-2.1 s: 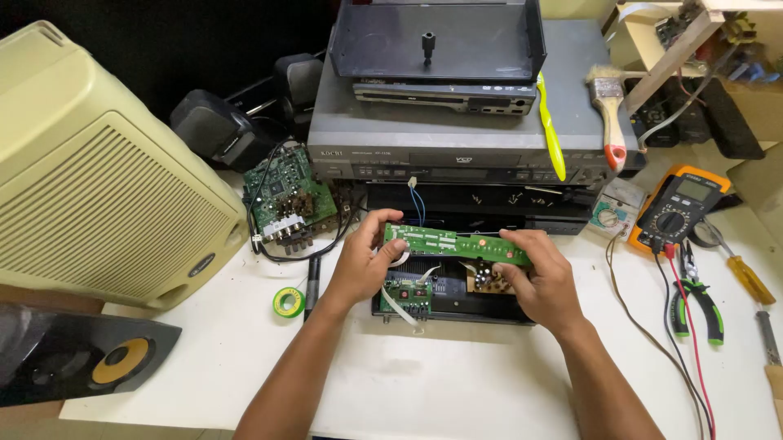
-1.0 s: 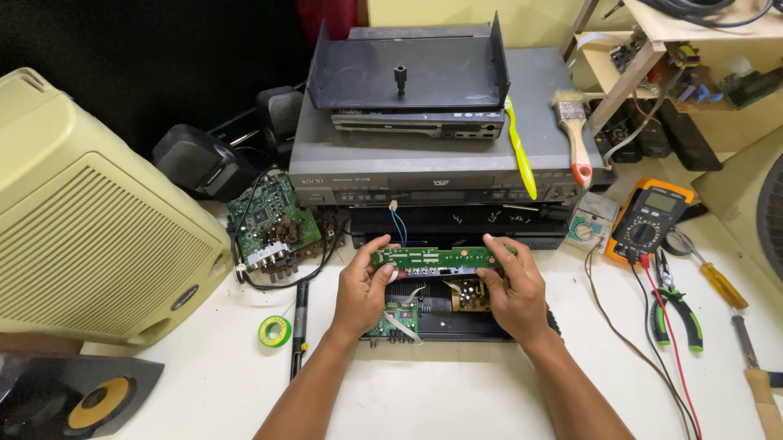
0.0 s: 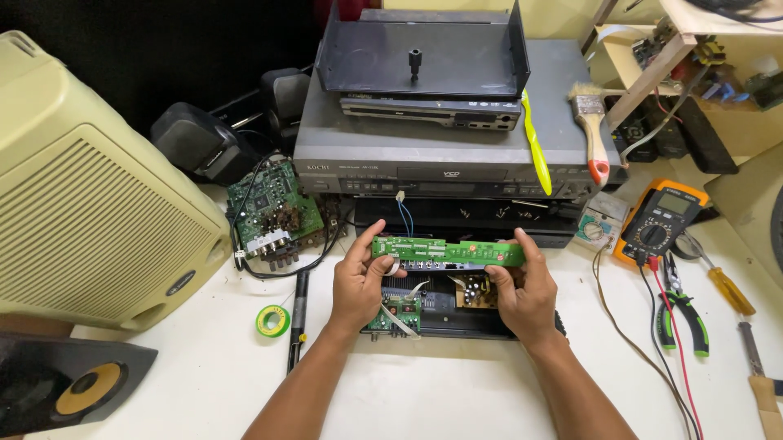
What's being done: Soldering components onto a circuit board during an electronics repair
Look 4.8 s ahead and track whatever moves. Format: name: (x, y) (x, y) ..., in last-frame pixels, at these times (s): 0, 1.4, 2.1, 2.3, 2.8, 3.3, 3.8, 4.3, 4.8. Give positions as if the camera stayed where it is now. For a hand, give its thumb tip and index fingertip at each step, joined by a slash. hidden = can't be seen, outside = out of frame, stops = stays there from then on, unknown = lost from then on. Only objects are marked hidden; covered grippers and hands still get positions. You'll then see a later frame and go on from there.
left hand: (386, 259)/(380, 227) (389, 261)/(384, 232) (396, 267)/(379, 226) (399, 269)/(378, 227) (399, 267)/(378, 226) (398, 264)/(376, 223) (398, 269)/(384, 232) (400, 270)/(383, 230) (396, 259)/(384, 251)
right hand: (492, 264)/(521, 232) (490, 268)/(514, 238) (489, 268)/(512, 239) (488, 268)/(511, 239) (488, 266)/(510, 238) (488, 265)/(510, 238) (488, 265)/(509, 237) (489, 266)/(507, 237) (550, 275)/(555, 272)

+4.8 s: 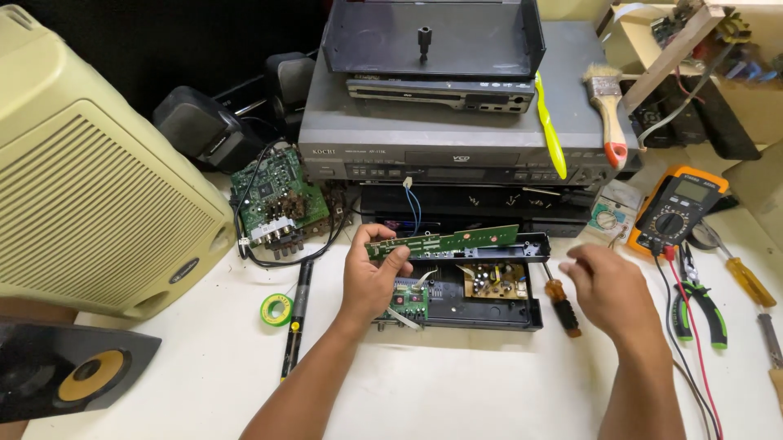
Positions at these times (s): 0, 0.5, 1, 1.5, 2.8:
neon yellow toothbrush: (551, 130) (551, 130) (551, 130) (548, 125) (433, 277)
left hand: (406, 247)/(392, 239) (394, 240)/(393, 238) (392, 239)/(392, 234) (382, 236)/(392, 234) (373, 237)/(404, 228)
right hand: (565, 264)/(569, 261) (556, 293)/(559, 288) (568, 272)/(577, 266) (558, 153)/(577, 128) (460, 299)/(465, 308)

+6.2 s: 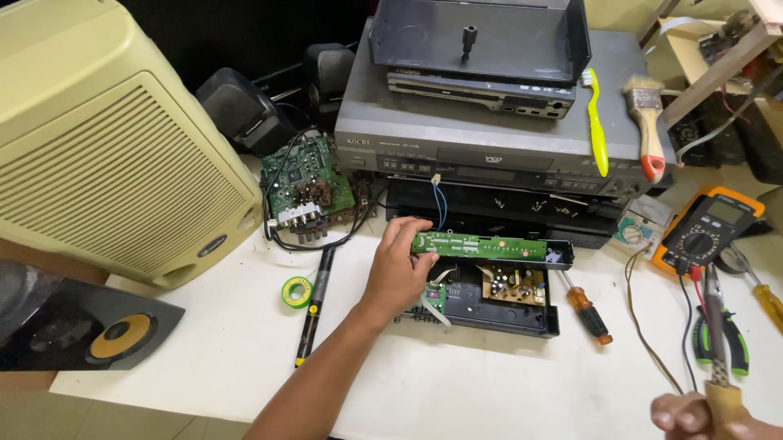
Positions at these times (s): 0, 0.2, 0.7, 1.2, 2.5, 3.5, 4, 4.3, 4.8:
wooden-handled soldering iron: (723, 391) (659, 364) (567, 289) (543, 276) (546, 280) (550, 286) (550, 286) (551, 289) (559, 282)
green solder wire spool: (296, 292) (296, 292) (296, 292) (296, 292) (296, 292) (296, 292) (296, 292) (292, 281) (303, 265)
left hand: (434, 252)/(432, 225) (422, 246)/(426, 221) (421, 253)/(428, 228) (412, 255)/(429, 230) (402, 263)/(431, 230) (299, 323)/(305, 289) (277, 295)/(275, 267) (282, 282)/(277, 276) (291, 272)/(299, 254)
right hand: (732, 428)/(696, 427) (665, 426)/(679, 396) (585, 324)/(581, 283) (544, 294)/(546, 267) (549, 298)/(550, 270) (555, 304)/(556, 275) (555, 305)/(555, 277) (555, 306)/(555, 277) (558, 306)/(562, 277)

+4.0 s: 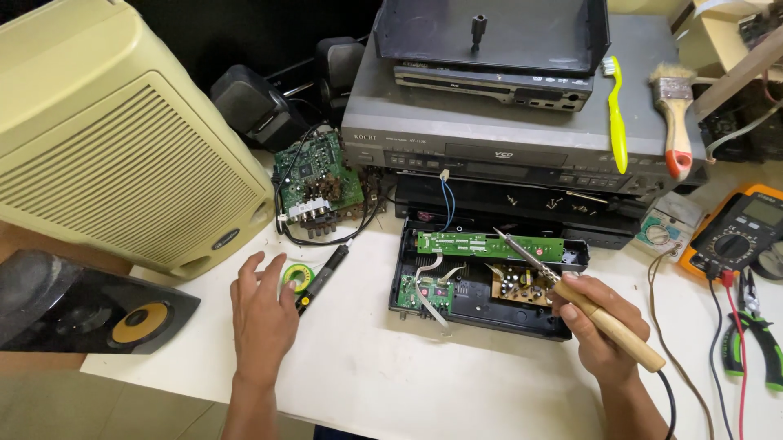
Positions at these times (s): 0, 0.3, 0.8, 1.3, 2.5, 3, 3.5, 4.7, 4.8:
wooden-handled soldering iron: (562, 287) (562, 290) (571, 283) (510, 315) (538, 278) (541, 276) (537, 278) stops
green solder wire spool: (297, 279) (298, 275) (305, 260) (474, 334) (393, 250) (409, 258) (413, 260) (407, 263) (407, 248)
left hand: (287, 288)/(286, 260) (292, 275)/(288, 269) (298, 266)/(307, 248) (462, 328)/(476, 322) (424, 238)/(428, 231) (433, 247)/(435, 243) (435, 249)/(434, 251) (440, 254)/(438, 255) (436, 240)/(434, 241)
right hand: (566, 307)/(567, 278) (566, 308)/(568, 277) (570, 308)/(574, 278) (483, 333)/(491, 327) (542, 300)/(547, 264) (547, 288)/(550, 267) (541, 291)/(548, 267) (528, 311)/(537, 289) (545, 305)/(549, 272)

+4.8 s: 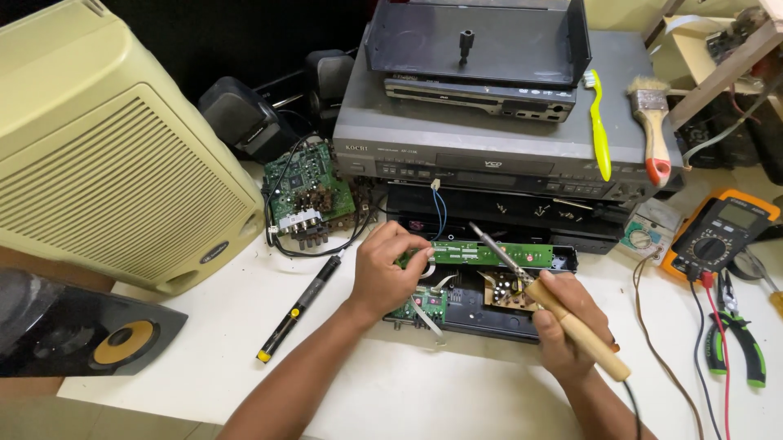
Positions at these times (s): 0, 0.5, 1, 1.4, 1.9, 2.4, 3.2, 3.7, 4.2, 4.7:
wooden-handled soldering iron: (536, 290) (522, 291) (516, 289) stops
right hand: (541, 312)/(543, 279) (530, 302)/(531, 284) (522, 299)/(523, 284) (519, 297)/(522, 281) stops

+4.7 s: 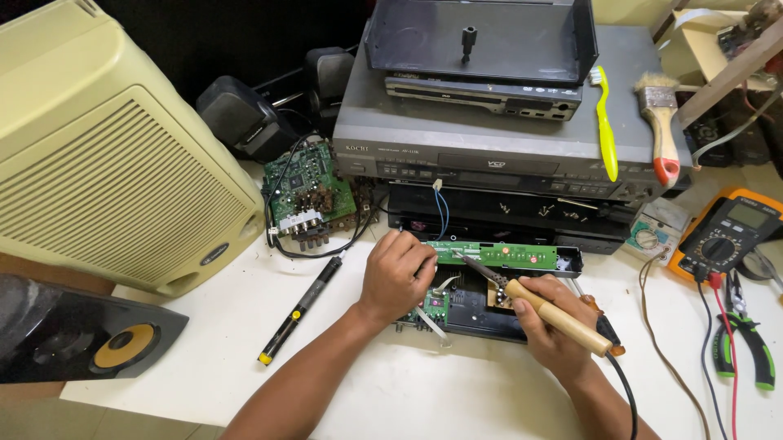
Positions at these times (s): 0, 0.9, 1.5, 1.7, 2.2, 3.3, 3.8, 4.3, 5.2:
wooden-handled soldering iron: (514, 288) (514, 289) (506, 323) (510, 322) (528, 301) (513, 295) stops
green solder wire spool: hidden hidden (447, 319) (452, 320) (417, 276) (422, 266) (423, 266) (423, 265) hidden
left hand: (433, 253)/(432, 254) (437, 254)/(436, 254) (484, 319)/(482, 315) (489, 321)/(485, 317) (445, 264)/(444, 267) (432, 252)/(432, 252) (433, 252)/(433, 253) stops
right hand: (519, 298)/(522, 282) (519, 299)/(523, 281) (495, 343)/(490, 328) (496, 335)/(494, 329) (509, 321)/(517, 303) (514, 307)/(519, 290) stops

